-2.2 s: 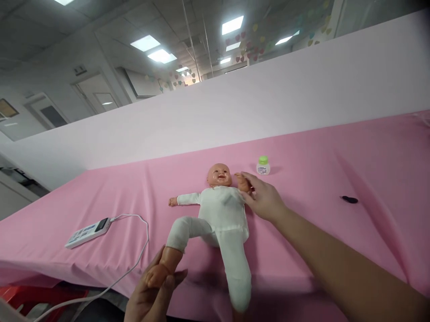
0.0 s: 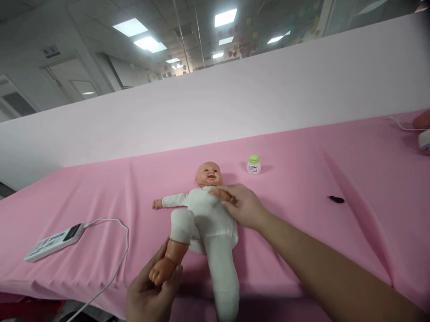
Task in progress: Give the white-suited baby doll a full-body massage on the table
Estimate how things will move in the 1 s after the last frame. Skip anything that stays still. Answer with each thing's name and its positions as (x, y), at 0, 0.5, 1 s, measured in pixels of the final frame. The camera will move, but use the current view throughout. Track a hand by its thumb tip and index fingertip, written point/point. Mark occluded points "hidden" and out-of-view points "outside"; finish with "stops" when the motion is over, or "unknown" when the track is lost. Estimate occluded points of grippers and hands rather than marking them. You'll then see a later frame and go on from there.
right hand: (225, 201)/(214, 190) (250, 181)/(254, 175) (225, 201)/(222, 186)

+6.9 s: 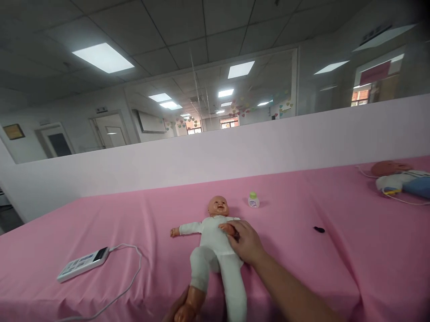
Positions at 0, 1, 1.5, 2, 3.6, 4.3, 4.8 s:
right hand: (231, 235)/(225, 225) (257, 221)/(263, 215) (282, 248)/(290, 245) outside/(253, 318) (220, 238)/(223, 224) outside/(252, 299) (236, 281)/(238, 256)

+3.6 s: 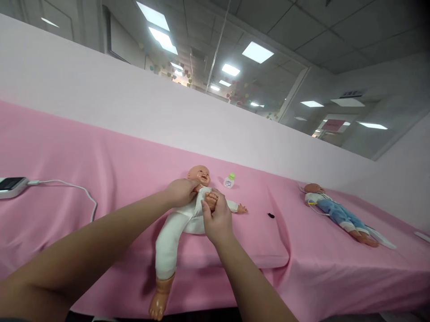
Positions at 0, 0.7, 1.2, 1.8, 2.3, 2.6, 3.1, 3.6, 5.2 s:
right hand: (205, 203)/(211, 191) (216, 288)/(223, 259) (212, 243)/(219, 223) (211, 255)/(215, 234) (212, 276)/(212, 253) (211, 227)/(217, 208) (215, 241)/(221, 220) (219, 275)/(220, 254) (214, 285)/(216, 259)

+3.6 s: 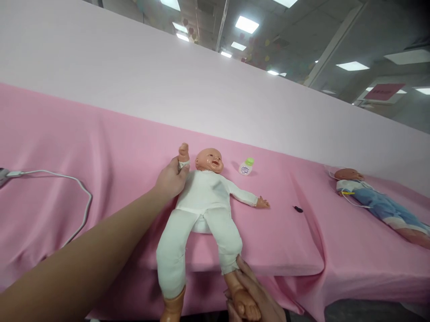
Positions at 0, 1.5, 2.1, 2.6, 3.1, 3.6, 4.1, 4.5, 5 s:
left hand: (187, 166)/(186, 163) (188, 163)/(189, 168) (203, 184)/(205, 172) (170, 151)/(175, 160) (202, 181)/(204, 171) (185, 161)/(186, 165) (184, 160)/(185, 166) (205, 184)/(207, 177) unknown
right hand: (237, 293)/(239, 270) (232, 312)/(236, 283) (229, 233)/(239, 209) (235, 314)/(245, 283) (236, 265)/(244, 235) (237, 257)/(247, 228) (227, 303)/(236, 276) (223, 231)/(226, 206) (234, 311)/(242, 281)

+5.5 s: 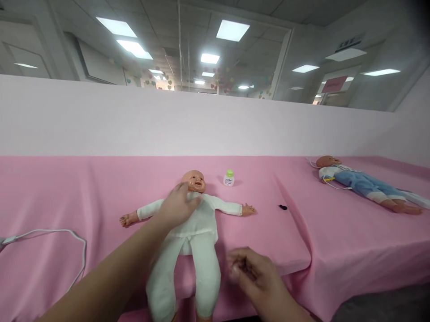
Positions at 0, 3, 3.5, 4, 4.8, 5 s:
white-suited baby doll: (195, 219) (184, 201) (187, 199) (189, 199) (185, 201) (185, 199)
left hand: (200, 197)/(192, 185) (181, 173)/(186, 175) unknown
right hand: (233, 270)/(225, 262) (195, 193)/(196, 193) (197, 195)/(199, 192) (199, 195)/(202, 190) (205, 198)/(203, 198) (206, 199)/(203, 199)

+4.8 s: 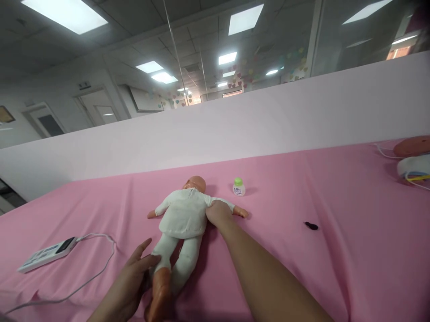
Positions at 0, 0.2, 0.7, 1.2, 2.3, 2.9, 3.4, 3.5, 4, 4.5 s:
white-suited baby doll: (185, 214) (186, 212) (188, 214) (178, 220) stops
left hand: (163, 254)/(155, 237) (155, 256)/(155, 244) (166, 239)/(164, 221) (175, 219)/(182, 205) (177, 223)/(182, 228) (181, 223)/(186, 219) (182, 223)/(186, 210) (182, 225)/(188, 213) (183, 225)/(187, 208) (185, 227)/(188, 205)
right hand: (209, 209)/(209, 209) (210, 210)/(208, 209) (211, 204)/(209, 204) (186, 223)/(187, 201) (183, 231)/(186, 227) (187, 227)/(186, 218) (192, 222)/(189, 215) (192, 223)/(190, 217) (188, 222)/(191, 207) (188, 224)/(193, 203)

